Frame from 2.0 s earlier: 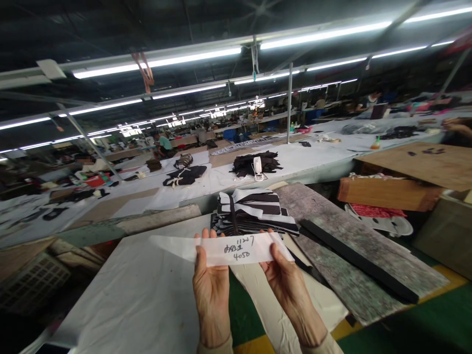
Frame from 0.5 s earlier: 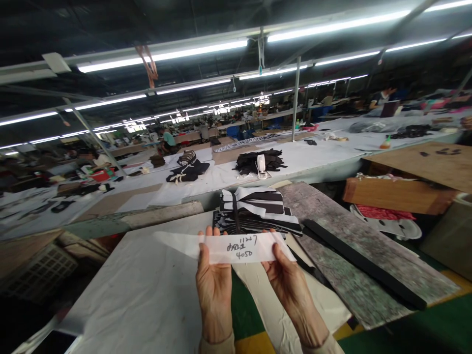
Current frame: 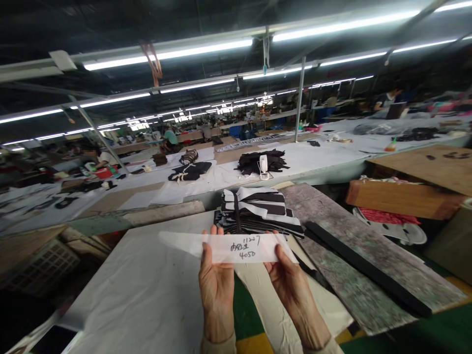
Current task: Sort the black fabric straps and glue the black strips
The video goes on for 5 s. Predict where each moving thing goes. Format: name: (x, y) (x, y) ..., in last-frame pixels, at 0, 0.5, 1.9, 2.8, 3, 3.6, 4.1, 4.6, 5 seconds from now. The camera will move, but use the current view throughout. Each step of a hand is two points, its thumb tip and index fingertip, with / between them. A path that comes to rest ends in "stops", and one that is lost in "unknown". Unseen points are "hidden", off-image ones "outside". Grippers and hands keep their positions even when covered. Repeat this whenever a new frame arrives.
left hand: (207, 246)/(202, 231) (198, 247)/(191, 232) (196, 247)/(193, 234) (197, 246)/(195, 233) (197, 246)/(195, 232) (197, 245)/(193, 233) stops
right hand: (277, 245)/(277, 230) (285, 243)/(285, 229) stops

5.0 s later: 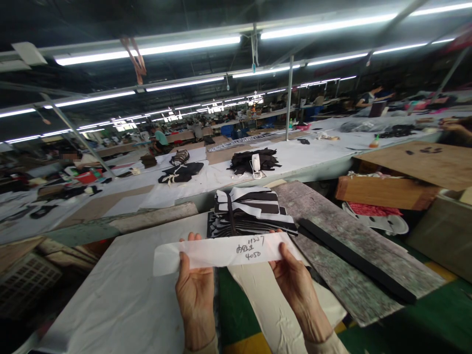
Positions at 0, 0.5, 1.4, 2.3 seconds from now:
white strip with handwritten numbers: (226, 252) (244, 253) (210, 251) (229, 257)
left hand: (185, 256)/(180, 239) (231, 250)/(243, 236) (205, 246)/(209, 235) (220, 250)/(225, 233)
right hand: (280, 244)/(281, 229) (280, 243)/(280, 229) (250, 257)/(242, 255) (252, 268)/(246, 248)

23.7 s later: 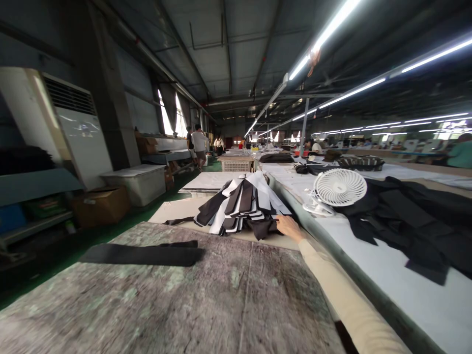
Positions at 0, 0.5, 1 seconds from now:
wide black fabric piece: (262, 228) (264, 234) (240, 283)
right hand: (274, 224)/(276, 222) (260, 205)/(266, 203) (268, 198)/(278, 200)

